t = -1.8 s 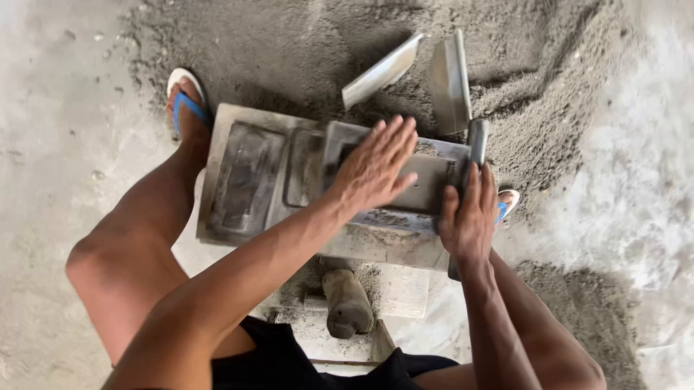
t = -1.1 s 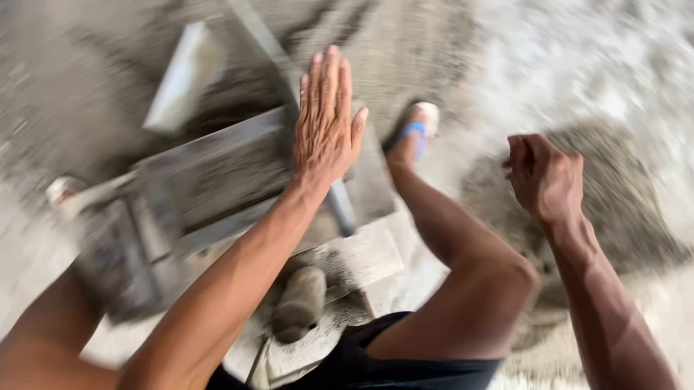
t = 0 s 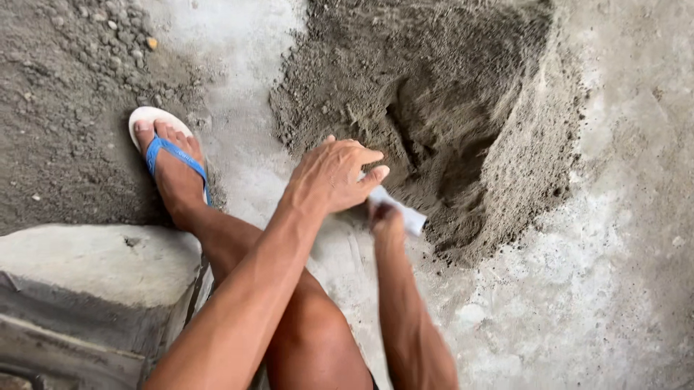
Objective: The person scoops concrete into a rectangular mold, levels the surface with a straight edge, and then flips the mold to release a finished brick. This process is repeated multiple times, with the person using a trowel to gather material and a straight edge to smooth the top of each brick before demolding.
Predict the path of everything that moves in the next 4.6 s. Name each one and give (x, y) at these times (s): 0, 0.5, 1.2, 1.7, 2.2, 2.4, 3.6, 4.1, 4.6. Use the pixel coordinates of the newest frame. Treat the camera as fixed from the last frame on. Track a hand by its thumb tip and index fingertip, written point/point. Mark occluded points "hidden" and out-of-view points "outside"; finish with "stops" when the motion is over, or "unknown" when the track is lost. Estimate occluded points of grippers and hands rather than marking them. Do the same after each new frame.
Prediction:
flat gray metal scraper: (395, 209) (430, 182) outside outside outside outside outside outside outside
left hand: (385, 174)/(380, 165) (314, 189)/(315, 156) outside outside outside outside outside outside outside
right hand: (385, 209)/(378, 204) (420, 198)/(442, 203) outside outside outside outside outside outside outside

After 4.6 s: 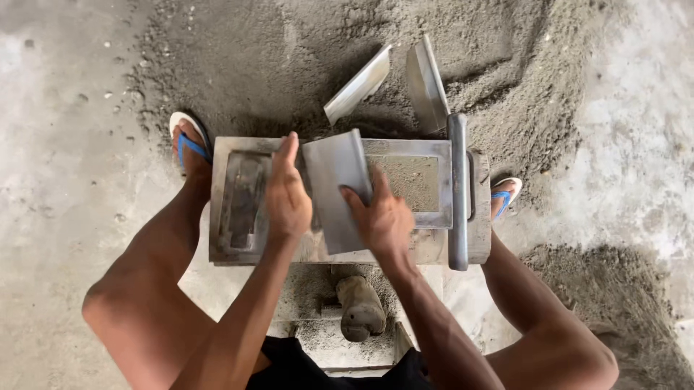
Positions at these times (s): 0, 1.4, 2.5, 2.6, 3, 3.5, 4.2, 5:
metal press lid with raised grip: (244, 203) (244, 203) (244, 203) (244, 203) (244, 203) (260, 191) (376, 185) (399, 180)
flat gray metal scraper: (340, 192) (441, 181) (661, 363) (622, 347) (600, 353) stops
steel pipe: (459, 192) (459, 192) (459, 192) (459, 192) (459, 192) (459, 192) (467, 195) (466, 206)
left hand: (289, 174)/(297, 142) (311, 174)/(320, 139) (641, 341)/(645, 331) (633, 327)/(630, 315) (543, 224)/(537, 223) (278, 192)/(245, 197) (397, 208)/(379, 177) (423, 207)/(414, 170)
right hand: (339, 195)/(372, 175) (438, 194)/(466, 190) (663, 377)/(684, 365) (615, 363)/(629, 344) (565, 239)/(559, 239) (366, 209)/(356, 207) (489, 213)/(474, 219) (484, 229)/(486, 221)

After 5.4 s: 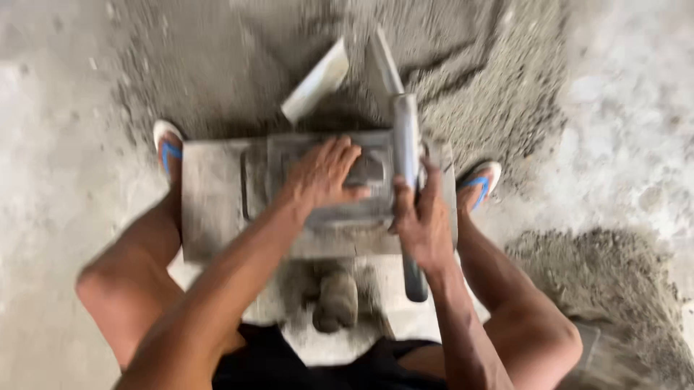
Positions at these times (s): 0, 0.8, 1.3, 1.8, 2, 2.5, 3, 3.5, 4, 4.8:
rectangular metal mold with handles: (336, 179) (336, 179) (336, 179) (336, 179) (336, 179) (336, 179) (336, 177) (337, 178) (329, 148) (353, 319)
metal press lid with raised grip: (342, 175) (327, 173) (327, 173) (327, 173) (327, 173) (327, 173) (327, 173) (333, 181) (327, 142) (352, 327)
steel pipe: (410, 197) (356, 183) (349, 219) (345, 215) (352, 187) (341, 227) (448, 196) (434, 188) stops
left hand: (370, 198)/(354, 155) (320, 210)/(303, 153) (319, 212)/(301, 155) (316, 214)/(300, 156) (314, 213)/(298, 157) (314, 219)/(294, 162) (245, 143)/(251, 167) (252, 154)/(254, 175) (239, 150)/(244, 167) (262, 283)/(267, 312)
right hand: (401, 182)/(417, 171) (333, 188)/(341, 202) (329, 182)/(329, 214) (331, 187)/(331, 218) (336, 174)/(339, 195) (335, 203)/(334, 224) (432, 184)/(445, 197) (421, 138)/(420, 137) (395, 104)/(397, 112) (448, 271)/(435, 288)

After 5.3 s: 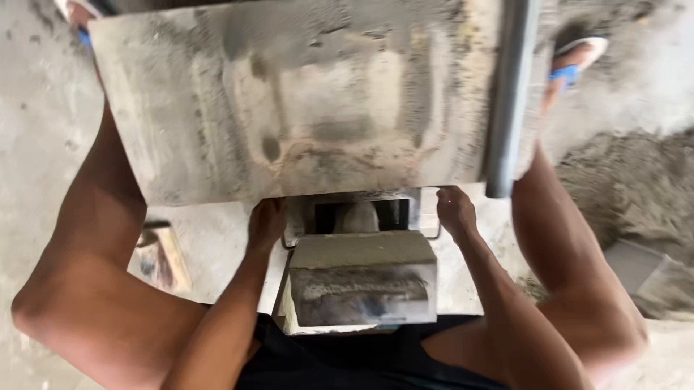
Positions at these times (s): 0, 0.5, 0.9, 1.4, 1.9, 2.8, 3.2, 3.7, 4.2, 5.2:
rectangular metal mold with handles: (358, 213) (353, 234) stops
metal press lid with raised grip: (363, 295) (377, 299) (376, 307) (171, 140) (124, 121) stops
fresh concrete brick: (363, 258) (363, 258) (363, 258) (363, 258) (363, 258) (239, 160) hidden hidden hidden hidden
left hand: (282, 207)/(281, 224) (393, 374)/(375, 305) (400, 360)/(390, 308) (224, 159)/(180, 148) (182, 155)/(139, 152) outside/(107, 92) unknown
right hand: (443, 201)/(436, 199) (451, 361)/(460, 321) (451, 376)/(467, 343) (207, 147)/(169, 95) (334, 180)/(331, 136) (398, 77)/(359, 88) unknown

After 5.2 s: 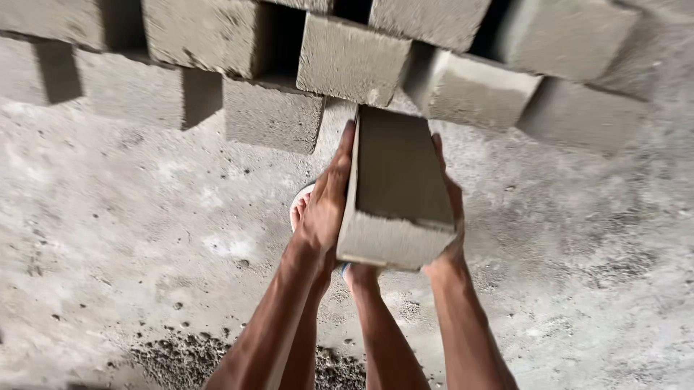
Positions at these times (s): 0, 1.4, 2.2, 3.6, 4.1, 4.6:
fresh concrete brick: (397, 186) (146, 86) hidden hidden hidden hidden
black rectangular base plate: hidden (244, 197) (145, 154) outside outside (7, 382)
left hand: (342, 164)/(349, 130) (182, 197)/(185, 174) (165, 230)/(182, 227) outside outside (13, 372)/(46, 364)
right hand: (445, 189)/(432, 150) (253, 151)/(244, 151) (142, 94)/(139, 85) outside outside outside

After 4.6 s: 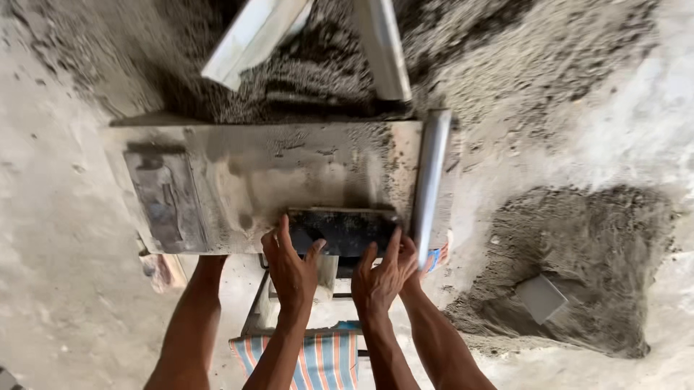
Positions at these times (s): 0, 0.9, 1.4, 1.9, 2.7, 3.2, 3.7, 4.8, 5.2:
rectangular metal mold with handles: (345, 266) (345, 266) (345, 266) (345, 266) (307, 254) (300, 214) stops
shiny metal scoop blade: (255, 38) (255, 38) (255, 38) (255, 38) (255, 38) (255, 38) outside outside (254, 7)
dull metal scoop blade: (382, 49) (382, 49) (382, 49) (382, 49) (382, 49) (382, 49) outside outside (389, 5)
black rectangular base plate: (342, 232) (298, 208) (301, 217) stops
left hand: (325, 240)/(286, 218) (288, 220)/(242, 196) (290, 280)/(275, 294) (270, 256)/(253, 243) (179, 246)/(207, 256) (168, 169)/(168, 157) outside (230, 17)/(230, 18) (251, 50)/(258, 61)
right hand: (375, 248)/(397, 229) (352, 224)/(364, 199) (364, 307)/(357, 291) (389, 257)/(400, 234) (413, 254)/(399, 246) (415, 176)/(422, 159) outside (382, 1)/(398, 13) (375, 32)/(365, 54)

